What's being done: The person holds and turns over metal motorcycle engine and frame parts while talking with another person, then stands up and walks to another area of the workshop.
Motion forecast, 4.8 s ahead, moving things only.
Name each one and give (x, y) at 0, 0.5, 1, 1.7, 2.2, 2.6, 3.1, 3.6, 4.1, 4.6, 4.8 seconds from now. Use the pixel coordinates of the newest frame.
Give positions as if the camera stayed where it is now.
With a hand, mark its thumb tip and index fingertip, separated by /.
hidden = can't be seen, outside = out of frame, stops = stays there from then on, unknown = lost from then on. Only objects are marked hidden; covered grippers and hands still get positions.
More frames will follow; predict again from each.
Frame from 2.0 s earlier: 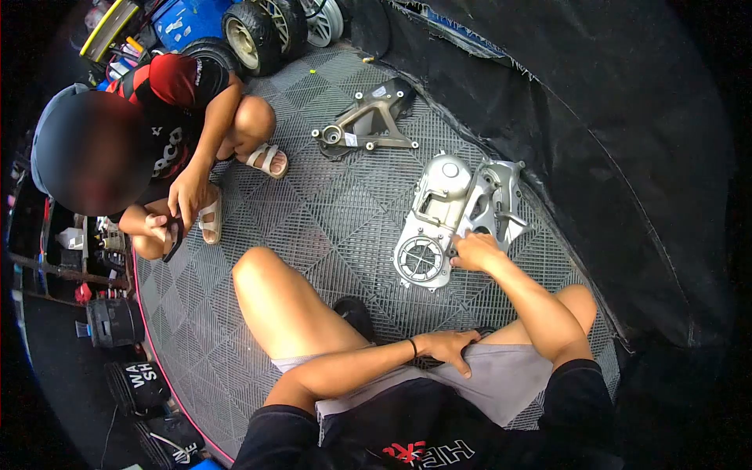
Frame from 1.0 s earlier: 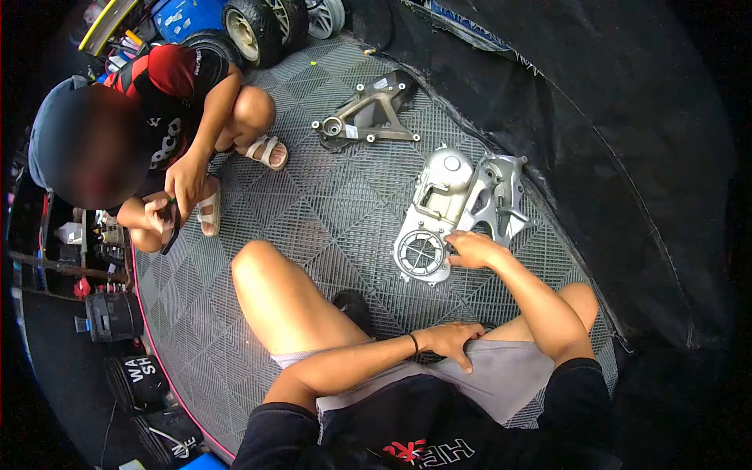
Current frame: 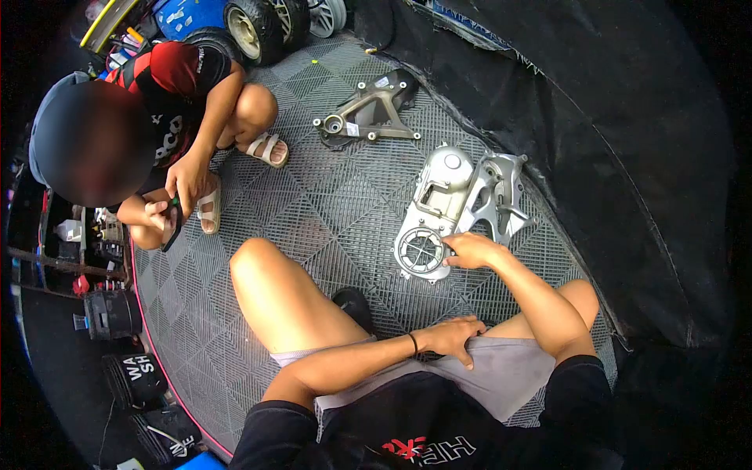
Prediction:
right hand: (447, 263)/(446, 244) (448, 266)/(447, 247) (454, 267)/(452, 249) (453, 268)/(451, 250) (451, 270)/(449, 250) (451, 270)/(449, 249) (449, 286)/(447, 261) (445, 287)/(443, 264) (442, 285)/(441, 263) stops

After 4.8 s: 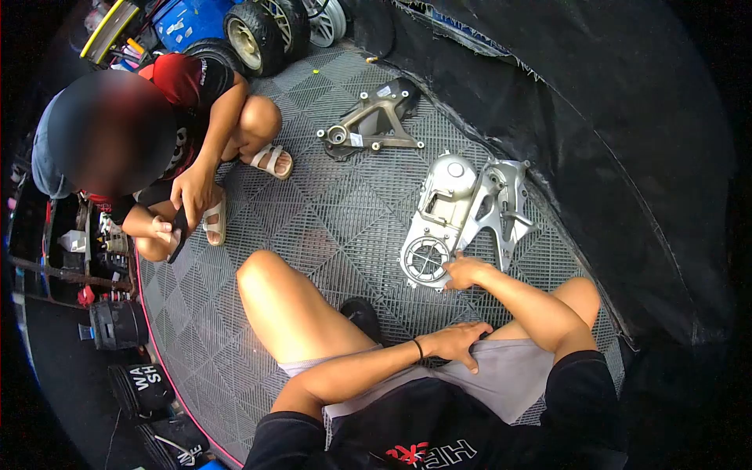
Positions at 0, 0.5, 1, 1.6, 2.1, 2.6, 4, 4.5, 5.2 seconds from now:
left hand: (473, 370)/(490, 330) (471, 372)/(490, 332) (473, 373)/(490, 331) (473, 372)/(493, 332) (479, 371)/(495, 328) (480, 372)/(495, 328) outside unknown
right hand: (447, 289)/(449, 269) (444, 294)/(444, 269) (442, 290)/(444, 265) (439, 289)/(446, 266) (443, 289)/(445, 267) (473, 198)/(463, 200) (628, 349)/(624, 347) outside/(578, 463) outside

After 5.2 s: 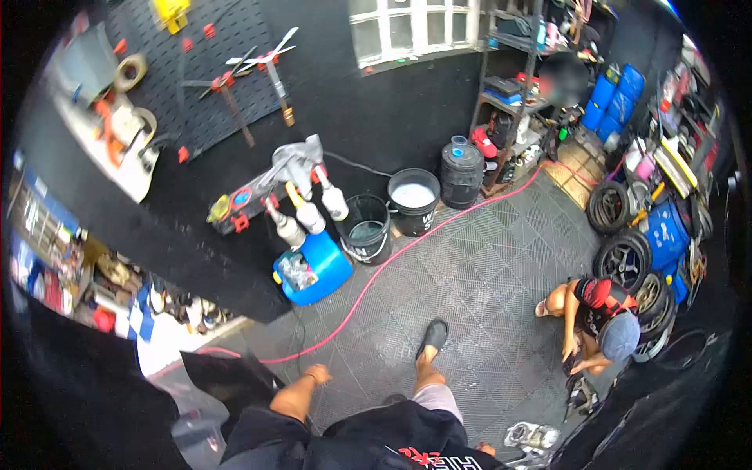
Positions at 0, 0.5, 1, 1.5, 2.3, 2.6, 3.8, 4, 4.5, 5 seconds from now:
left hand: (331, 379)/(325, 373) (431, 255)/(426, 254) (433, 213)/(426, 214) (530, 157)/(526, 160) (561, 141)/(556, 144) (576, 122)/(573, 125) (596, 123)/(596, 124) (599, 114)/(600, 117) (598, 107)/(598, 108) (589, 99)/(590, 102)
right hand: (469, 446)/(476, 441) (517, 228)/(516, 228) (539, 189)/(535, 191) (581, 191)/(577, 192) (609, 141)/(605, 141) (621, 139)/(618, 138) (632, 105)/(629, 106) (628, 99)/(625, 99) (632, 90)/(629, 90) (624, 86)/(619, 84)

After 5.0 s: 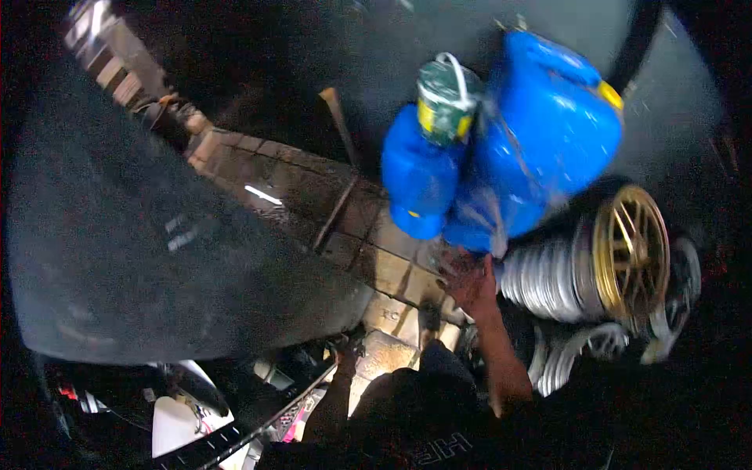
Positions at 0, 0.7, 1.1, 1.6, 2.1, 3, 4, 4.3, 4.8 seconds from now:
left hand: (340, 342)/(349, 338) (319, 305)/(322, 303) (314, 243)/(317, 242) (273, 198)/(276, 200) (242, 198)/(245, 202) (185, 169)/(186, 172) (165, 148)/(165, 150) (157, 135)/(158, 135) (171, 97)/(172, 99)
right hand: (491, 252)/(458, 247) (294, 117)/(274, 131) (265, 147)/(258, 164) (174, 134)/(172, 139) (100, 156)/(95, 156) (231, 116)/(236, 118) (169, 104)/(171, 105) (167, 92)/(170, 93) (165, 83)/(168, 82)

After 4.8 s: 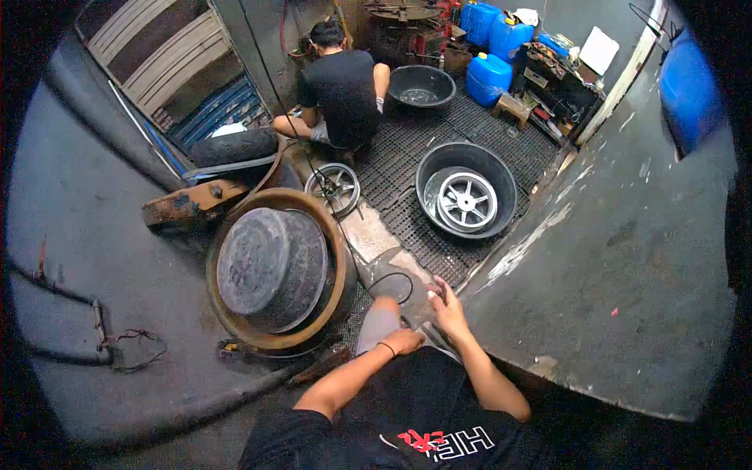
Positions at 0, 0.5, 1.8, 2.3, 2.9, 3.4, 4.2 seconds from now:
left hand: (424, 343)/(424, 340) (434, 298)/(428, 300) (355, 157)/(355, 159) (369, 112)/(369, 114) (385, 65)/(382, 65) (373, 55)/(360, 51) (380, 57)/(364, 49)
right hand: (430, 295)/(435, 279) (465, 277)/(473, 269) (474, 196)/(475, 204) (461, 121)/(461, 130) (444, 62)/(449, 69) (456, 65)/(459, 71) (488, 77)/(490, 81)

